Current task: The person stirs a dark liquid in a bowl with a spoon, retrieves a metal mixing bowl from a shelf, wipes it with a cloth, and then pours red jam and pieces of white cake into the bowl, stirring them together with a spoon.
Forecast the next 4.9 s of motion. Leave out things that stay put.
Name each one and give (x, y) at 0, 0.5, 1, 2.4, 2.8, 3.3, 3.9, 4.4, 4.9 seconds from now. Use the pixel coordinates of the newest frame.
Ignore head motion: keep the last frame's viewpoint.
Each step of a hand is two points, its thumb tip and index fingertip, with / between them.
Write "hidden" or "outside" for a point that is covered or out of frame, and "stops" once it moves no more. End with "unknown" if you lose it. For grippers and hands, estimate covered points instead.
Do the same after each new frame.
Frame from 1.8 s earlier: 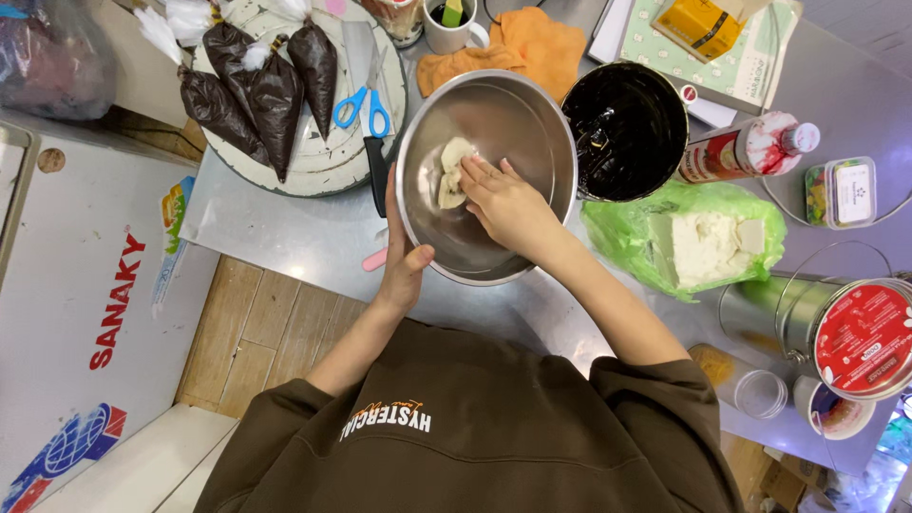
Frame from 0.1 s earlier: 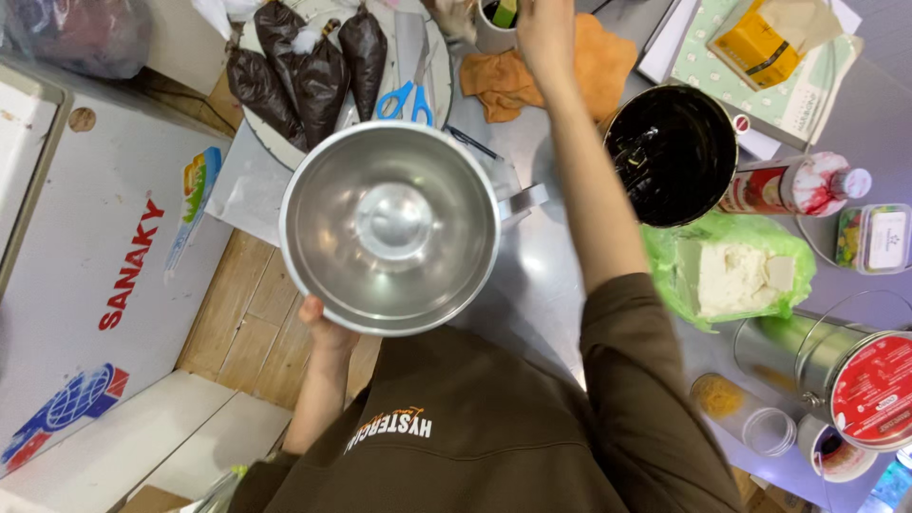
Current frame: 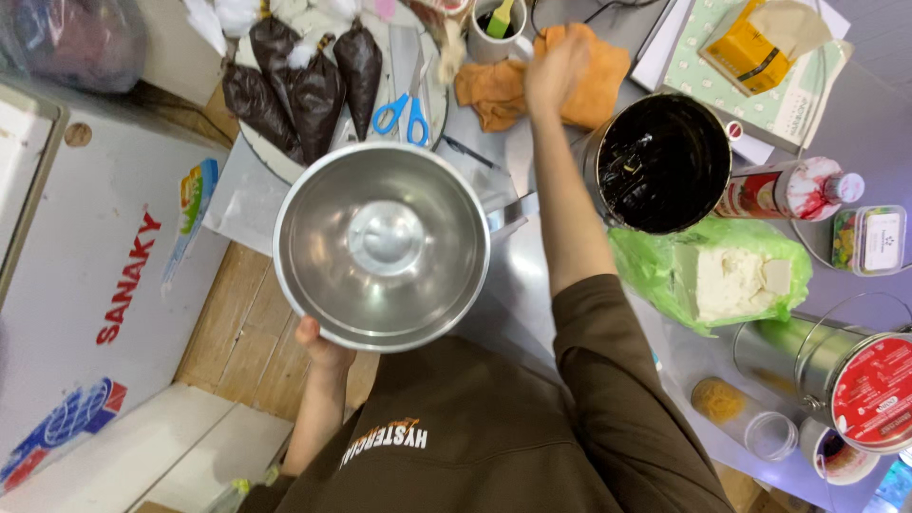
steel mixing bowl: (382, 247) (370, 234) (398, 208) (482, 167) (502, 198) (503, 175) (463, 172) (535, 310) (548, 335)
crumpled orange cloth: (492, 93) (492, 93) (498, 67) (446, 214) (494, 152) (523, 144) (575, 61) stops
left hand: (311, 319)/(335, 266) (297, 303)/(323, 257) (324, 291)/(354, 231) (409, 239)/(391, 153) (438, 274)/(399, 167) (430, 248)/(413, 173) (355, 238)/(394, 191) (495, 249)/(505, 222) (544, 361)/(529, 356)
right hand: (554, 54)/(578, 22) (559, 50)/(558, 54) (506, 73)/(518, 60) (458, 220)/(454, 185) (505, 159)/(500, 136) (556, 117)/(522, 99) (627, 90)/(630, 37) (579, 357)/(614, 295) (600, 380)/(633, 337)

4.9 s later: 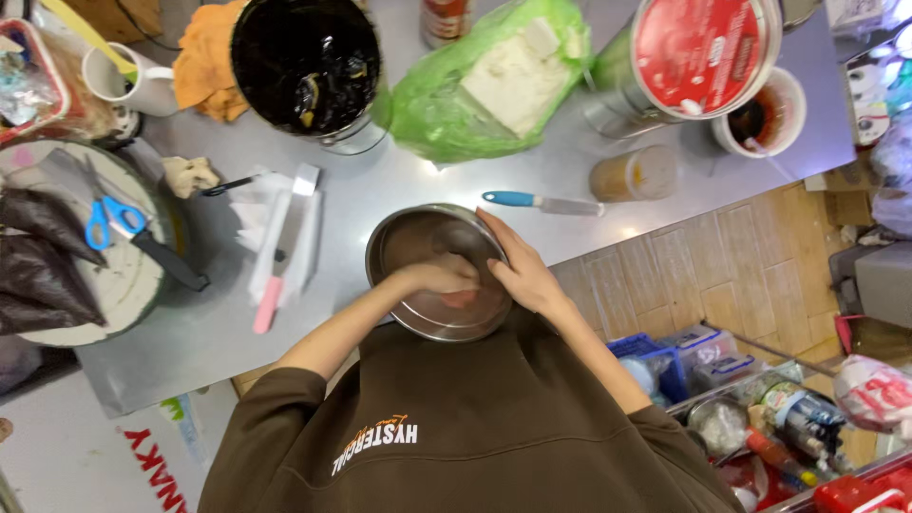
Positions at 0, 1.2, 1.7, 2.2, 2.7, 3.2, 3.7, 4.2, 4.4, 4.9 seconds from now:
steel mixing bowl: (442, 272) (490, 228) (446, 245) (435, 209) (481, 199) stops
white bowl of red jam: (760, 114) (760, 114) (736, 98) (735, 123) (775, 163) (601, 222) (469, 222) (459, 203) (461, 201) (467, 194)
metal spoon: (758, 148) (758, 148) (752, 129) (762, 151) (828, 189) (661, 241) (529, 230) (506, 217) (516, 207) (524, 203)
blue-handled knife: (542, 204) (542, 204) (542, 204) (536, 188) (560, 165) (560, 165) hidden hidden hidden hidden
left hand: (474, 288)/(465, 295) (511, 263)/(507, 239) (442, 299)/(427, 283) (431, 273)/(411, 263) (512, 236)/(505, 214) (509, 227)/(528, 207) (410, 227)/(429, 214) (411, 206)/(423, 197) (415, 202)/(423, 192) (425, 194)/(425, 182)
right hand: (494, 267)/(485, 212) (708, 150)/(710, 142) (695, 140)/(702, 129) (701, 168)/(703, 154) (745, 225)/(741, 200) (603, 264)/(590, 231) (522, 243)/(521, 192) (537, 207)/(524, 196) (552, 207)/(540, 195) (554, 194)/(538, 190)

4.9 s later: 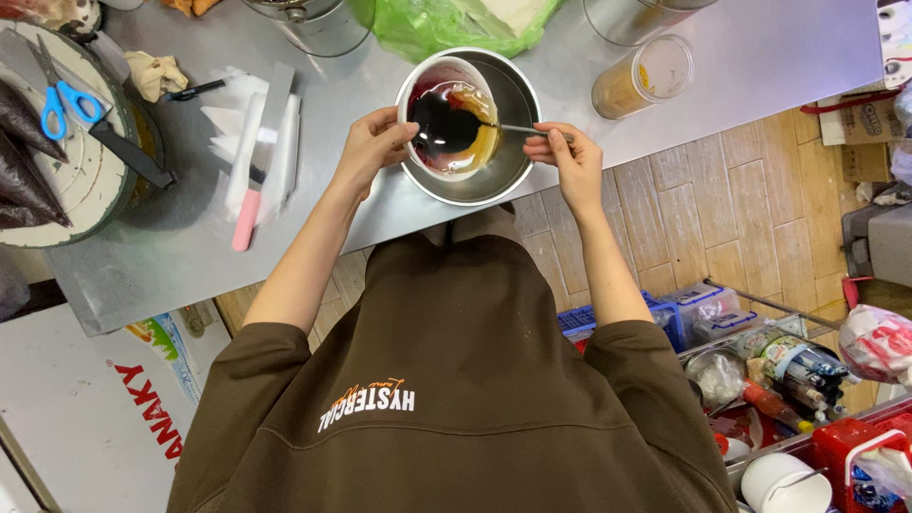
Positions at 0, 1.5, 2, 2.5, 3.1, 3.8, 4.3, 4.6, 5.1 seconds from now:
white bowl of red jam: (449, 118) (461, 90) (468, 105) (461, 103) (457, 107) (457, 121) (464, 104) (463, 96) (467, 90)
metal spoon: (510, 128) (521, 153) (532, 114) (511, 100) (500, 114) (523, 121) (515, 119) (516, 146) (511, 137)
left hand: (412, 125)/(415, 115) (446, 146)/(430, 55) (434, 139)/(427, 64) (424, 131)/(419, 60) (421, 134)/(418, 66) (425, 147)/(420, 75) (429, 155)/(430, 63) (429, 149)/(426, 55) (436, 150)/(425, 51)
right hand: (555, 131)/(538, 127) (562, 171)/(552, 165) (568, 140)/(558, 130) (560, 120)/(545, 111) (555, 139)/(532, 119) (566, 153)/(551, 131) (568, 139)/(555, 131) (568, 153)/(555, 149) (535, 158)/(531, 144)

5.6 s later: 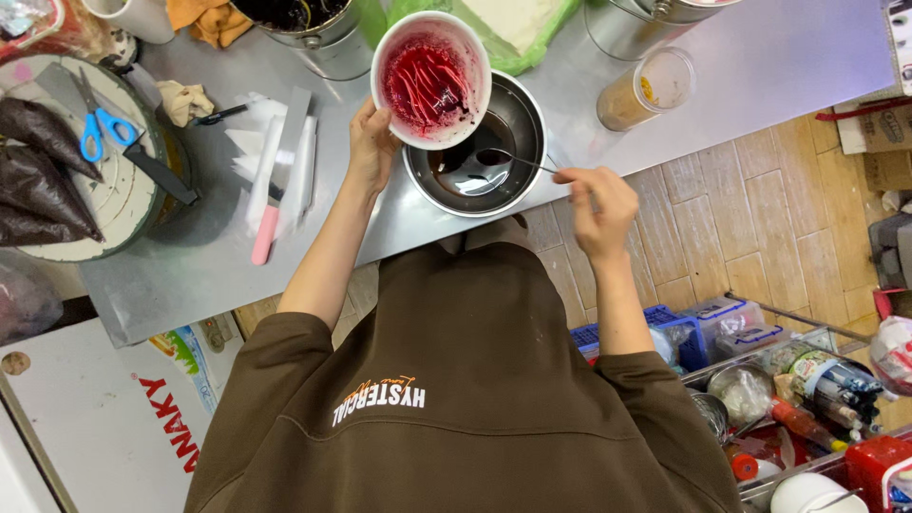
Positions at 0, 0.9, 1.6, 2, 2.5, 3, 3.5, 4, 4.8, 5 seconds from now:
white bowl of red jam: (430, 80) (453, 91) (446, 102) (411, 85) (416, 97) (444, 106) (444, 107) (398, 107) (451, 117) (459, 121)
metal spoon: (524, 161) (505, 121) (505, 128) (509, 175) (532, 135) (497, 120) (467, 154) (533, 166) (502, 137) (495, 164)
left hand: (386, 111)/(397, 85) (427, 140)/(403, 68) (437, 154)/(397, 86) (387, 135)/(362, 80) (394, 139)/(367, 82) (423, 151)/(394, 82) (432, 159)/(396, 97) (353, 144)/(371, 125) (431, 144)/(410, 92) (436, 144)/(412, 97)
right hand: (573, 174)/(563, 172) (559, 135)/(551, 125) (563, 157)/(547, 148) (536, 193)/(530, 182) (578, 155)/(573, 151) (547, 144)/(540, 133) (524, 162)/(503, 164) (573, 193)/(560, 177) (551, 153)/(544, 147) (549, 166)/(532, 170)

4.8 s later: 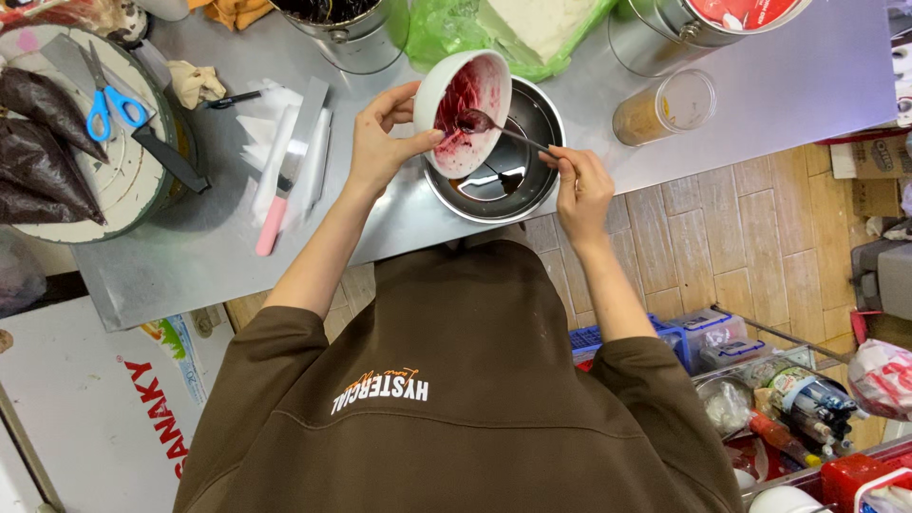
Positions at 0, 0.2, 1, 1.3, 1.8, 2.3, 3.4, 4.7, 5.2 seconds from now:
white bowl of red jam: (463, 113) (471, 117) (438, 114) (457, 126) (445, 89) (420, 88) (424, 100) (426, 100) (453, 113)
metal spoon: (513, 135) (504, 163) (537, 153) (529, 110) (498, 158) (509, 164) (515, 159) (558, 121) (516, 108)
left hand: (442, 138)/(423, 84) (447, 138)/(424, 89) (409, 117)/(400, 76) (431, 119)/(428, 81) (423, 108)/(400, 62) (389, 104)/(371, 65) (389, 115)/(374, 79) (405, 114)/(385, 67) (411, 113)/(411, 72)
right hand: (562, 155)/(555, 149) (558, 168)/(540, 170) (589, 196)/(577, 180) (576, 145)/(563, 132) (572, 171)/(550, 169) (542, 147)/(537, 150) (538, 128)/(537, 136) (609, 122)/(601, 121) (570, 122)/(562, 114)

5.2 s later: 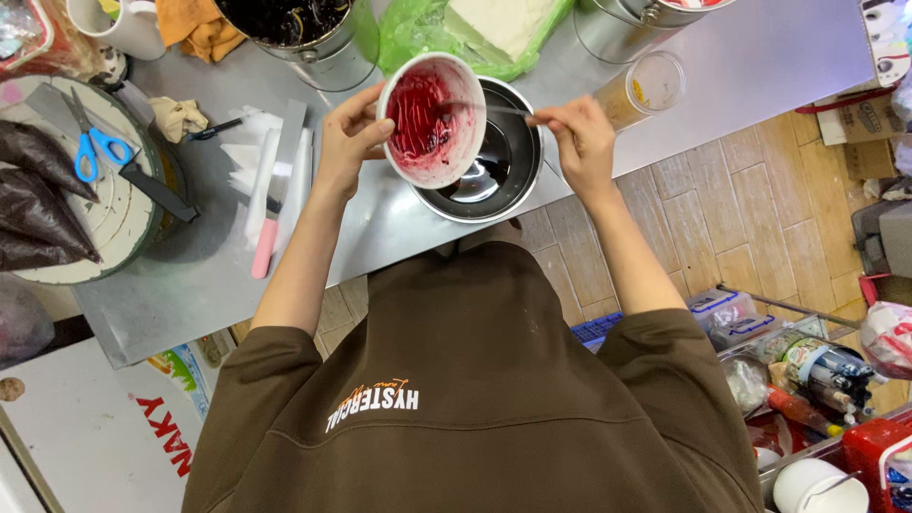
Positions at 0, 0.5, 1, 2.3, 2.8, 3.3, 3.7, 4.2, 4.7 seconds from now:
steel mixing bowl: (475, 150) (475, 150) (475, 150) (475, 150) (475, 150) (475, 150) (475, 150) (500, 157) (781, 120)
white bowl of red jam: (432, 120) (441, 126) (439, 125) (352, 117) (365, 192) (377, 187) (344, 216) (344, 203) (383, 172)
metal spoon: (494, 110) (487, 125) (492, 133) (504, 135) (523, 153) (406, 177) (377, 174) stops
left hand: (391, 124)/(387, 84) (385, 133)/(395, 86) (385, 131)/(391, 85) (323, 156)/(308, 128) (334, 219)/(349, 211) (341, 216)/(356, 207) (313, 250)/(328, 232) (312, 235)/(330, 217) (363, 207)/(375, 197)
right hand: (545, 118)/(536, 110) (535, 128)/(521, 121) (546, 125)/(532, 116) (548, 170)/(542, 158) (567, 161)/(560, 156) (421, 157)/(417, 155) (547, 150)/(557, 132) (550, 209)/(548, 189) (826, 193)/(815, 164)

